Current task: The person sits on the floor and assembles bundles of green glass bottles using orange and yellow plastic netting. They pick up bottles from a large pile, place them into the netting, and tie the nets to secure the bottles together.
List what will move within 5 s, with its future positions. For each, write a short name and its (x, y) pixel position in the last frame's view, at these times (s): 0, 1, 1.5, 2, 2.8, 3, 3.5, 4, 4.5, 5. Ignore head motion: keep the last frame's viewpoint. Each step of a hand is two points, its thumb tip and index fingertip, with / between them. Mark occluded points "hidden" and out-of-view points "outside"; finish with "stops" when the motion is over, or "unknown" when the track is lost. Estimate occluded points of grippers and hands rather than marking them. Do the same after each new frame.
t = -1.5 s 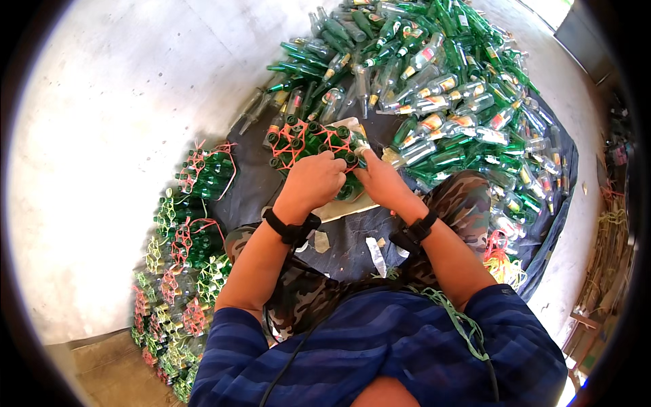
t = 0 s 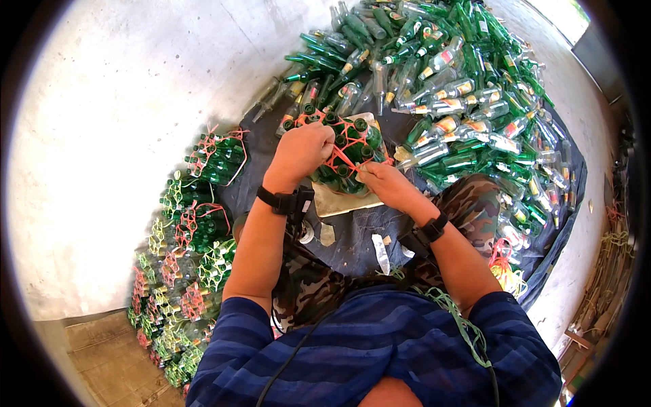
left hand: (328, 145)/(326, 144) (340, 130)/(339, 129) (340, 130)/(337, 129) (339, 145)/(342, 135) (356, 170)/(342, 137) (355, 168)/(342, 135) (364, 162)/(360, 161) (361, 154)/(360, 151) stops
right hand: (361, 175)/(368, 184) (360, 174)/(363, 178) (362, 175)/(364, 175) (372, 178)/(367, 173) (381, 189)/(382, 187) (384, 188)/(385, 187) (379, 155)/(386, 156) (380, 124)/(377, 126) (388, 129)/(385, 129) (381, 137)/(383, 138)

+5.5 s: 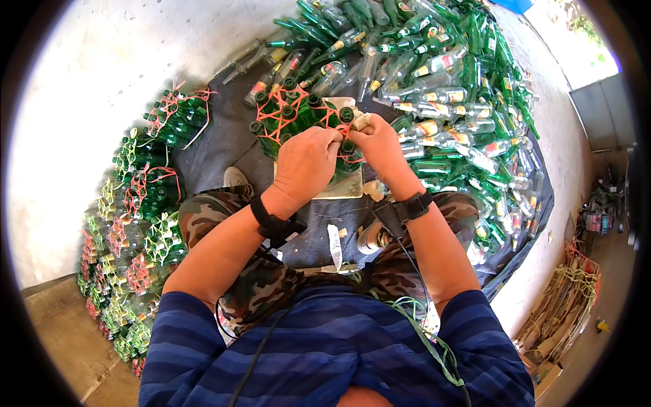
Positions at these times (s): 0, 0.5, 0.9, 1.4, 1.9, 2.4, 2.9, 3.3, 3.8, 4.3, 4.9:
left hand: (336, 144)/(337, 139) (336, 144)/(336, 138) (334, 143)/(333, 139) (334, 138)/(333, 136) (342, 130)/(341, 129) (345, 133)/(344, 132) (344, 133)/(344, 130) (348, 157)/(348, 131) (350, 156)/(352, 137) stops
right hand: (349, 132)/(356, 129) (350, 131)/(357, 124) (352, 133)/(354, 121) (353, 134)/(354, 122) (348, 133)/(352, 119) (350, 132)/(352, 118) (356, 131)/(359, 124) (363, 138)/(364, 129) (394, 131)/(389, 113) (361, 129)/(364, 130) (359, 143)/(360, 142)

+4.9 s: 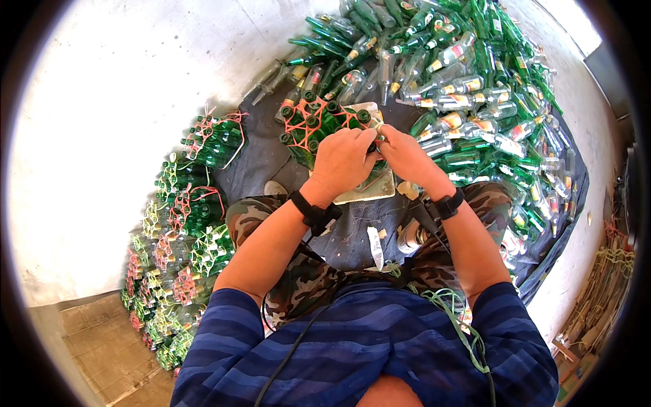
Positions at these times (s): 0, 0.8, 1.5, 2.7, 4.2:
green bottle bundle tied with orange netting: (328, 135) (329, 135) (336, 141) (345, 140) (330, 133)
left hand: (376, 153)/(373, 139) (376, 154)/(371, 142) (333, 119)/(326, 98) (338, 142)/(334, 131) (314, 122)/(312, 117)
right hand: (381, 141)/(382, 141) (383, 149)/(386, 150) (396, 148)/(396, 145) (392, 158)/(389, 149) (389, 138)/(393, 134)

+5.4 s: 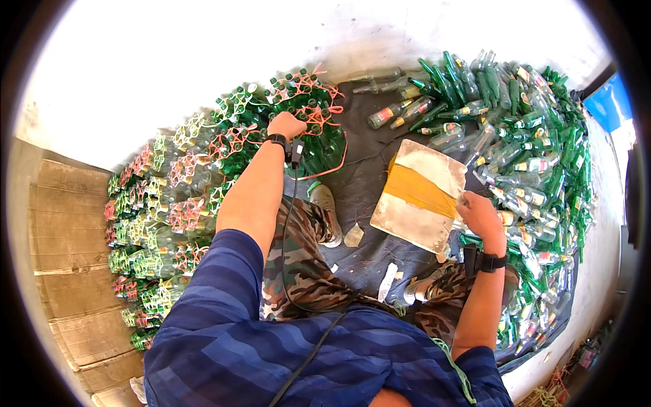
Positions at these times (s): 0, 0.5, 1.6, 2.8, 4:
left hand: (300, 128)/(293, 132) (290, 127)/(286, 129) (295, 129)/(286, 130) (427, 203)/(428, 191) (447, 187)/(451, 176)
right hand: (462, 207)/(465, 205) (460, 208)/(463, 206) (461, 219)/(465, 215) (497, 215)/(489, 215) (491, 201)/(491, 205)

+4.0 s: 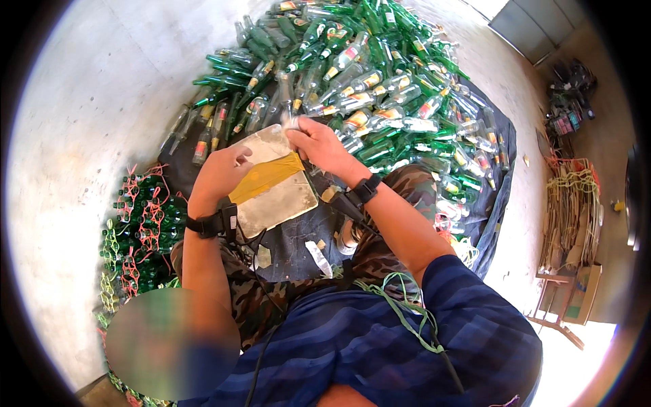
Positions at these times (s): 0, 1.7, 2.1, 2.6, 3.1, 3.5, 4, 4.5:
clear glass bottle: hidden hidden hidden hidden (429, 105) (337, 73) (258, 177) (278, 228)
left hand: (249, 165)/(247, 153) (222, 153)/(220, 148) (237, 158)/(238, 152) (239, 156)/(243, 153) (237, 141)/(238, 137) (208, 134)/(209, 129) (200, 137)/(203, 132) (208, 140)/(207, 138)
right hand: (290, 136)/(297, 137) (397, 127)/(397, 124) (398, 115)/(399, 122) (416, 104)/(417, 109) (431, 84)/(428, 82) (367, 80)/(359, 66) (268, 163)/(270, 161) (281, 232)/(275, 226)

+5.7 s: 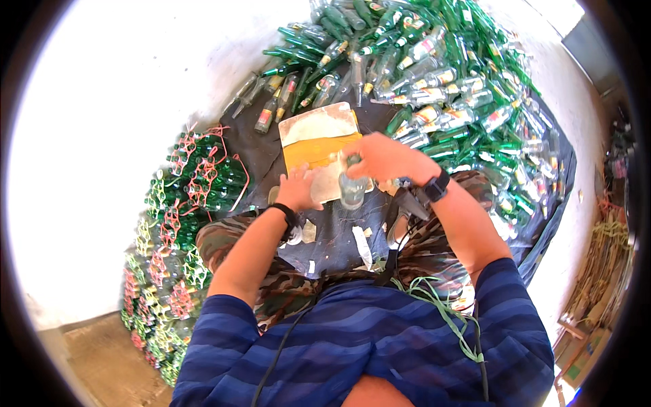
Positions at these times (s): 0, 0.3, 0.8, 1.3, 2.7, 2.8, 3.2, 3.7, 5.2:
white board with yellow tape band: (324, 152) (325, 144) (324, 134) stops
clear glass bottle: (352, 185) (375, 126) (364, 125) (331, 131) (322, 147) stops
left hand: (317, 206)/(316, 165) (331, 188)/(326, 158) (324, 181)/(327, 150) (291, 117)/(287, 106) (294, 115)/(298, 112) (296, 115)/(300, 113) (302, 123)/(304, 119) (298, 125)/(299, 114) (285, 106)/(284, 102)
right hand: (353, 174)/(348, 165) (377, 122)/(374, 111) (359, 112)/(363, 105) (322, 123)/(326, 116) (310, 135)/(322, 124) (310, 135)/(322, 125) (314, 135)/(319, 125) (347, 109)/(351, 98) (455, 99)/(451, 102)

